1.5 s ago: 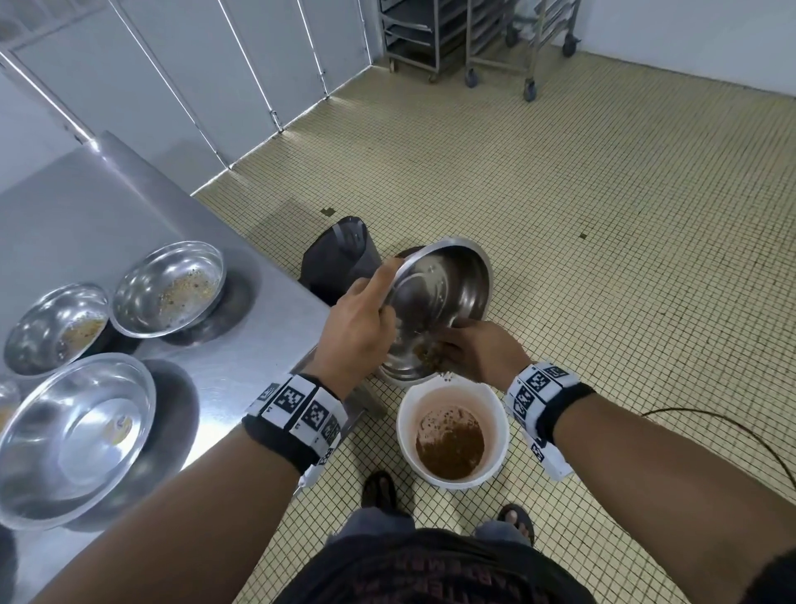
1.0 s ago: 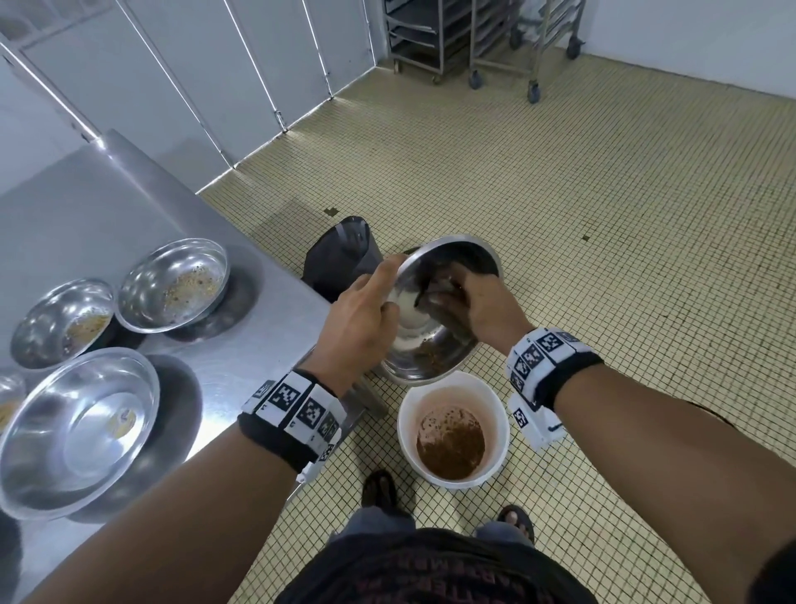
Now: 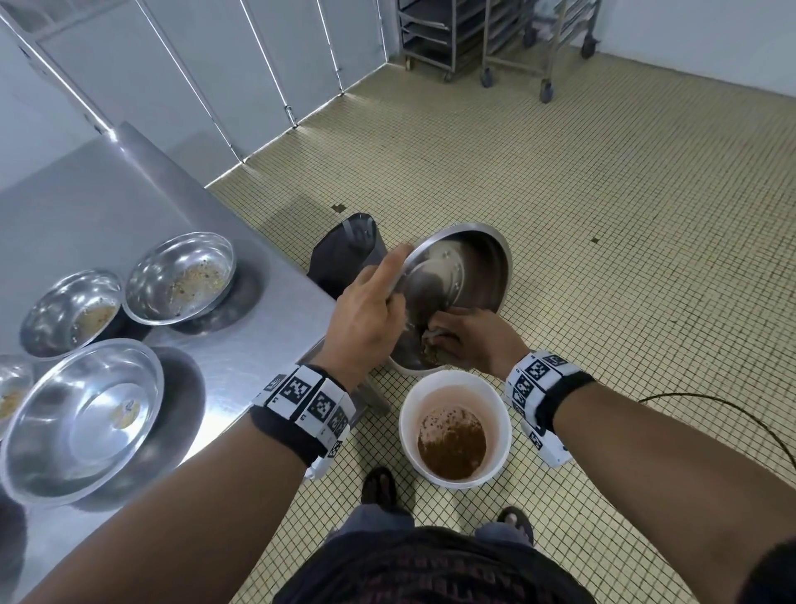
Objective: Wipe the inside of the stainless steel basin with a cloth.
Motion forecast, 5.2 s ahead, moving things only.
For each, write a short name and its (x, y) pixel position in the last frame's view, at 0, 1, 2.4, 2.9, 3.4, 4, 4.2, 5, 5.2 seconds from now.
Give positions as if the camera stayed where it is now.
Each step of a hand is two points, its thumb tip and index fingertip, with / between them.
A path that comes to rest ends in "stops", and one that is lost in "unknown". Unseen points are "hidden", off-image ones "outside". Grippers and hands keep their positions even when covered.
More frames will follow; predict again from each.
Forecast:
stainless steel basin: (446, 295) (437, 293) (428, 288) (446, 280) (414, 277) (424, 282) (398, 270) (397, 274) (398, 265)
gray-brown cloth: (435, 341) (433, 308) (444, 348) (420, 316) (449, 364) (428, 343) (440, 361) (444, 349) (444, 318)
left hand: (396, 290)/(408, 248) (375, 283)/(381, 248) (370, 283)/(380, 250) (382, 281)/(386, 247) (354, 275)/(358, 247) (360, 279)/(366, 252) (336, 272)/(337, 247) (336, 276)/(340, 250) (334, 267)/(341, 237)
right hand: (431, 337)/(435, 335) (431, 303)/(435, 301) (431, 346)/(433, 337) (411, 313)/(415, 309) (437, 366)/(431, 358) (417, 341)/(420, 332) (427, 363)/(433, 360) (436, 347)/(441, 343) (442, 319)/(444, 319)

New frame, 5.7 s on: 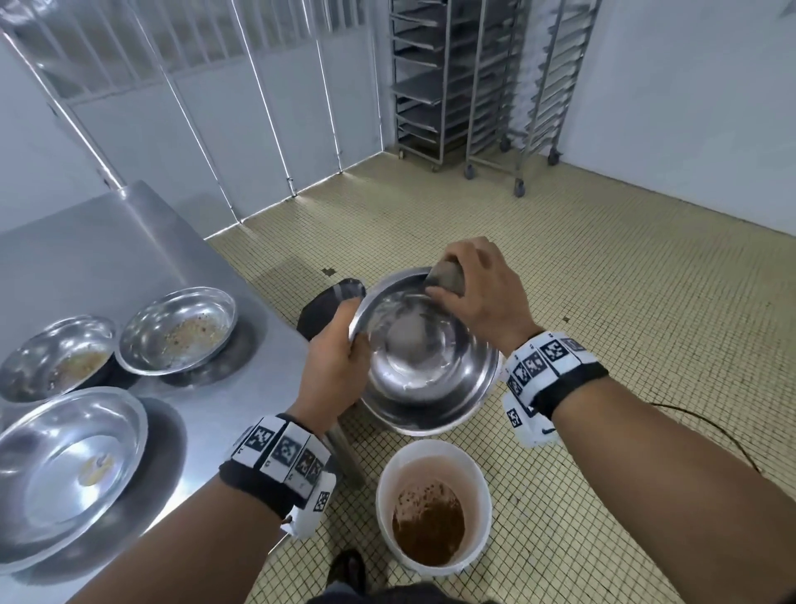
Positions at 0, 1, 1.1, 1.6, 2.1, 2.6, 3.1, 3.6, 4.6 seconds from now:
stainless steel basin: (424, 351) (440, 328) (437, 329) (436, 339) (435, 336) (423, 334) (428, 337) (434, 335) (433, 323)
gray-brown cloth: (445, 278) (480, 297) (485, 299) (471, 272) (474, 277) (474, 291) (477, 285) (473, 265) (480, 264)
left hand: (368, 325)/(372, 308) (375, 304)/(390, 282) (373, 304)/(389, 283) (375, 312)/(388, 291) (374, 306)/(387, 283) (378, 283)/(388, 282) (386, 280)/(398, 276) (396, 275)/(402, 284) (393, 265)/(403, 268)
right hand: (429, 289)/(448, 258) (470, 275)/(498, 260) (477, 271)/(508, 270) (471, 237)/(498, 257) (459, 281)/(481, 263) (460, 282)/(468, 277) (462, 278)/(472, 270) (459, 268)/(469, 255) (467, 264)/(480, 257)

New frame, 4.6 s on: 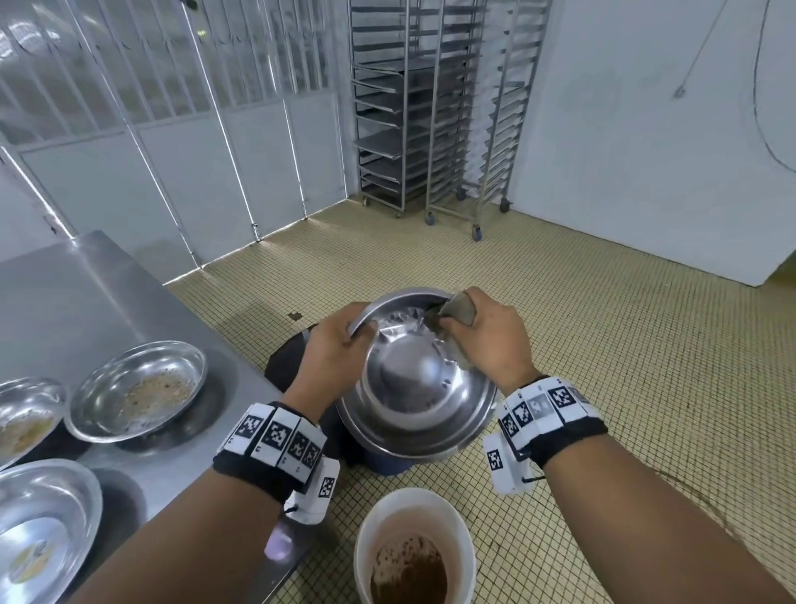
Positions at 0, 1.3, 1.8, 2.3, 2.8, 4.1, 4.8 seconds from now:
stainless steel basin: (415, 372) (406, 339) (408, 322) (410, 329) (404, 305) (414, 328) (414, 326)
gray-brown cloth: (455, 314) (467, 329) (468, 327) (469, 306) (469, 304) (468, 285) (474, 286)
left hand: (374, 317)/(384, 321) (353, 300)/(369, 300) (353, 289)/(368, 285) (359, 289)/(371, 294) (347, 279)/(361, 286) (375, 278)/(388, 277) (373, 279)/(389, 277)
right hand: (444, 315)/(455, 307) (454, 311)/(462, 310) (458, 310)/(469, 305) (458, 294)/(464, 287) (456, 288)/(466, 284) (456, 279)/(459, 271) (458, 286)/(469, 281)

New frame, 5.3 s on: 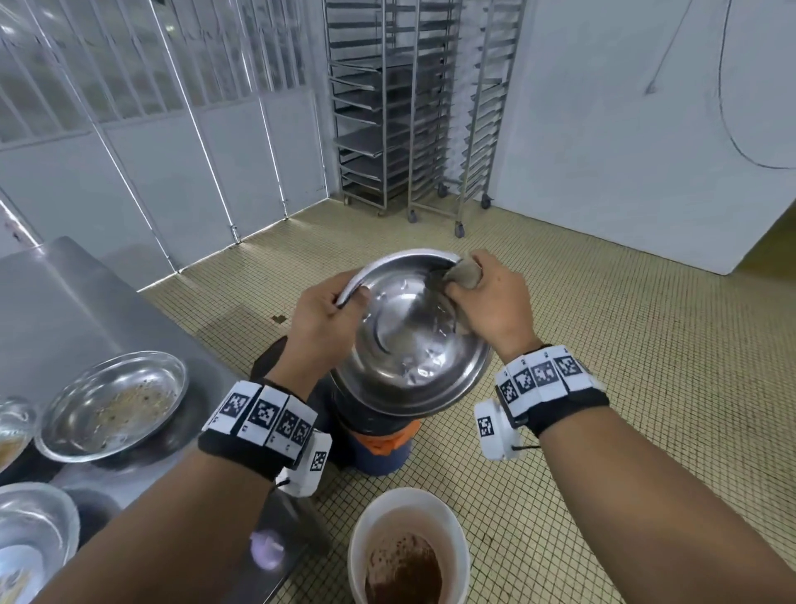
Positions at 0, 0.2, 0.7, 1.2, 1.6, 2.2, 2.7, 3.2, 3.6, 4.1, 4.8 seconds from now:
stainless steel basin: (410, 333) (396, 289) (392, 300) (392, 275) (390, 320) (400, 303) (396, 301) (397, 307) (394, 354) (387, 363) (394, 349)
gray-brown cloth: (463, 276) (456, 301) (457, 282) (454, 285) (452, 287) (461, 291) (454, 305) (455, 301) (449, 303) (439, 297) (458, 318)
left hand: (368, 284)/(383, 284) (341, 264)/(354, 259) (336, 263)/(354, 257) (332, 255)/(348, 249) (364, 265)/(379, 243) (348, 262)/(363, 254) (343, 261)/(359, 250) (344, 268)/(360, 259) (361, 290)/(379, 284) (355, 301)/(370, 297) (345, 294)/(364, 287)
right hand: (450, 276)/(460, 269) (445, 288)/(462, 278) (445, 271)/(455, 261) (442, 272)/(457, 261) (436, 282)/(443, 265) (443, 284)/(461, 274) (443, 295)/(461, 283) (441, 287)/(455, 283) (430, 303)/(439, 296) (421, 301)/(432, 292) (438, 303)/(453, 303)

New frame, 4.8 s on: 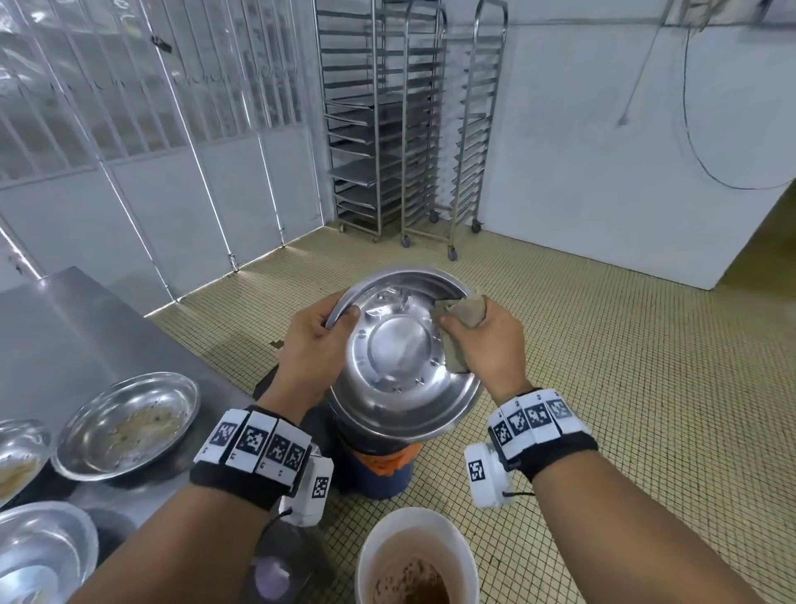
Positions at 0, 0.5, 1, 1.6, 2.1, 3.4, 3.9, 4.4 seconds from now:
stainless steel basin: (403, 354) (399, 341) (389, 339) (410, 360) (405, 346) (399, 337) (406, 325) (401, 337)
gray-brown cloth: (459, 326) (458, 324) (448, 332) (454, 297) (458, 305) (456, 319) (466, 298) (458, 306)
left hand: (357, 306)/(375, 298) (343, 303)/(353, 292) (331, 306)/(344, 300) (362, 312)/(378, 318) (352, 306)/(366, 317) (343, 304)/(359, 304) (352, 296)/(363, 284) (354, 297)/(370, 291)
right hand: (440, 313)/(453, 313) (443, 310)/(453, 305) (435, 314)/(448, 313) (440, 298)/(455, 291) (441, 298)/(460, 295) (437, 302)/(456, 300) (448, 286)/(456, 284) (441, 296)/(449, 297)

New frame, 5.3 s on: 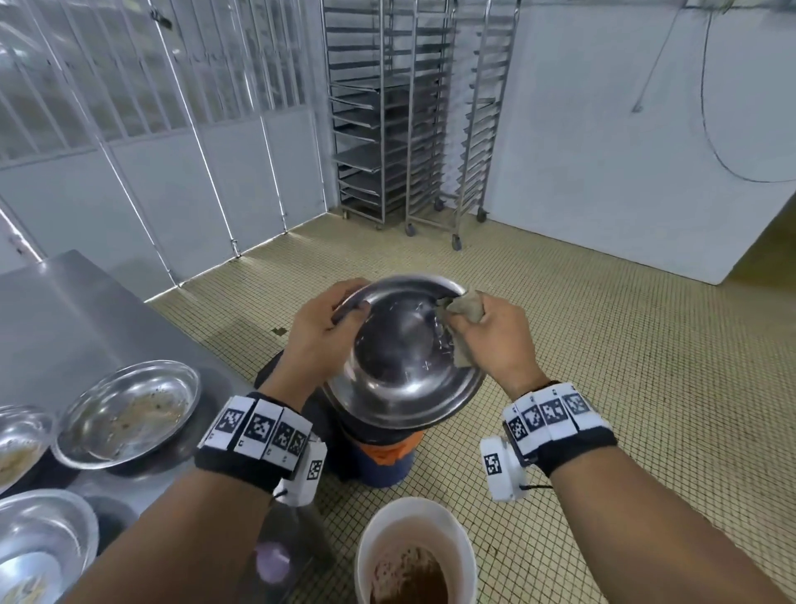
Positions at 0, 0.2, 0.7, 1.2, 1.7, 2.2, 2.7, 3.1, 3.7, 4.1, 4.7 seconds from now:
stainless steel basin: (404, 352) (402, 344) (387, 296) (398, 305) (365, 325) (388, 364) (391, 366) (391, 355) (387, 355) (378, 337) (374, 322)
gray-brown cloth: (464, 320) (464, 314) (449, 324) (467, 303) (439, 349) (400, 344) (386, 365) (403, 337) (421, 322) (393, 343) (394, 362)
left hand: (363, 301)/(376, 284) (356, 296)/(372, 298) (327, 284)/(336, 291) (333, 252)/(358, 295) (332, 299)/(342, 300) (346, 320)/(366, 337) (355, 316)/(371, 339) (356, 306)/(368, 339) (349, 306)/(367, 331) (327, 293)/(346, 324) (329, 277)/(344, 303)
right hand: (446, 308)/(449, 308) (450, 303)/(457, 301) (439, 317)/(451, 304) (459, 299)/(469, 284) (430, 345)/(435, 319) (382, 332)/(400, 307) (380, 353)/(379, 312) (402, 321)/(411, 288) (419, 317)/(428, 282) (396, 355)/(397, 309) (393, 377)/(396, 330)

